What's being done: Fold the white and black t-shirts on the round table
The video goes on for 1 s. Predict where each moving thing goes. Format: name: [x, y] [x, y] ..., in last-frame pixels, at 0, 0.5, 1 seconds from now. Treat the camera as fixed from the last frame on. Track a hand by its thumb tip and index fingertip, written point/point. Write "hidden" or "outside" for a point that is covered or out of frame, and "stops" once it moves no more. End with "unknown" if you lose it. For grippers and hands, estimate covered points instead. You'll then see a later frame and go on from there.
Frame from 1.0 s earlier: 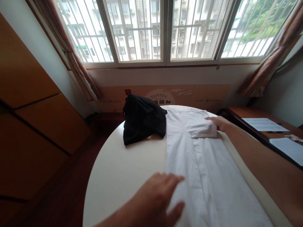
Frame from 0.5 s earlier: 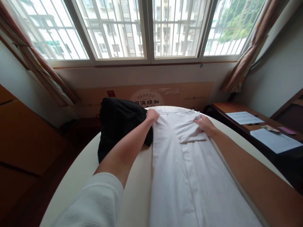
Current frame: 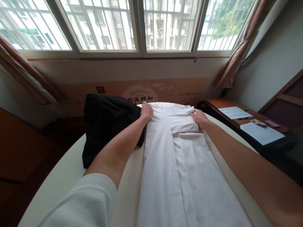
white t-shirt: [178, 158] [180, 165] [178, 173]
left hand: [151, 107]/[147, 104] [167, 129]/[162, 121] [180, 132]/[185, 133]
right hand: [190, 113]/[188, 113] [188, 121]/[191, 120] [196, 208]/[198, 216]

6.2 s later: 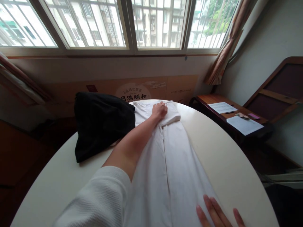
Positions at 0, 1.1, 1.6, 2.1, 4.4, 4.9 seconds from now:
white t-shirt: [167, 158] [167, 156] [171, 157] [164, 163] [173, 155] [173, 155]
left hand: [166, 105]/[165, 105] [142, 113]/[141, 109] [139, 107]/[141, 103] [139, 135]/[141, 130] unknown

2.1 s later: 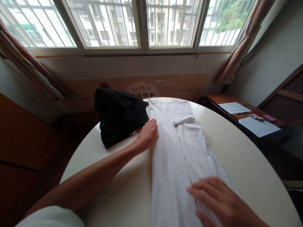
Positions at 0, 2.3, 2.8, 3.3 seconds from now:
white t-shirt: [182, 154] [185, 151] stops
right hand: [198, 203]/[187, 192] [187, 120]/[184, 115] [187, 120]/[186, 115] [188, 118]/[188, 112]

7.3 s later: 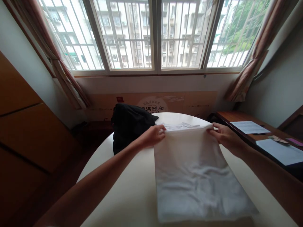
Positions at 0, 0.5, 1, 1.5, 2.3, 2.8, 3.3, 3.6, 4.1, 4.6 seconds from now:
white t-shirt: [194, 169] [188, 151] [185, 150] [183, 147] [188, 151] [211, 149] [213, 150] [211, 143] [215, 145] [215, 145]
left hand: [163, 136]/[166, 134] [159, 126]/[158, 128] [159, 125]/[154, 121] [160, 133]/[158, 123] [166, 182]/[178, 171] [167, 192]/[176, 171] [168, 193]/[176, 171] [167, 194]/[176, 172] [168, 194]/[176, 171] [167, 179]/[175, 171]
right hand: [205, 130]/[204, 129] [194, 123]/[194, 122] [191, 121]/[192, 121] [184, 136]/[187, 128] [195, 152]/[195, 141] [216, 147]/[217, 140] [192, 164]/[192, 148] [192, 154]/[191, 142] [203, 145]/[205, 138] [205, 146]/[206, 138]

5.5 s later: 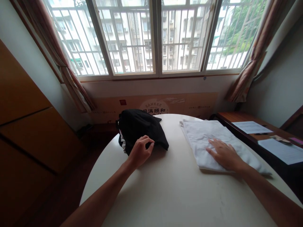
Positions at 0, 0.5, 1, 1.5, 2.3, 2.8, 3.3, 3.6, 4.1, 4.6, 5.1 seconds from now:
black t-shirt with pink lettering: [141, 129] [153, 141] [166, 146] [171, 155] [178, 167] [167, 155] [169, 151] [170, 151] [183, 155] [198, 186] [185, 182]
left hand: [153, 143]/[155, 144] [181, 178]/[196, 173] [156, 156]/[164, 143] [153, 139]/[148, 148] [148, 134]/[147, 142] [130, 125]/[132, 131] [134, 129]/[134, 136] [136, 128]/[136, 136] [149, 157]/[154, 153] [148, 147]/[150, 139] [127, 127]/[126, 127]
right hand: [208, 148]/[208, 142] [176, 171]/[173, 154] [195, 148]/[194, 148] [213, 143]/[212, 137] [213, 139]/[215, 135] [202, 166]/[197, 165] [206, 146]/[204, 145] [207, 152]/[206, 146] unknown

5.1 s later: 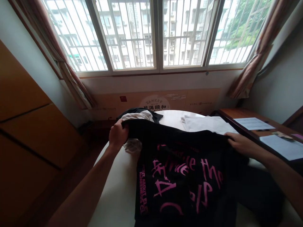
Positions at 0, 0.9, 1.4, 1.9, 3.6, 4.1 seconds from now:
black t-shirt with pink lettering: [187, 177] [177, 162] [176, 156] [177, 153] [179, 158] [178, 169]
left hand: [128, 122]/[127, 122] [145, 151]/[141, 157] [144, 144]/[142, 150] [148, 164]/[148, 135] [129, 193]/[135, 187] [112, 224]/[111, 224]
right hand: [225, 139]/[224, 141] [223, 139]/[224, 143] [217, 132]/[218, 130] [205, 204]/[195, 198] [266, 188]/[250, 182] unknown

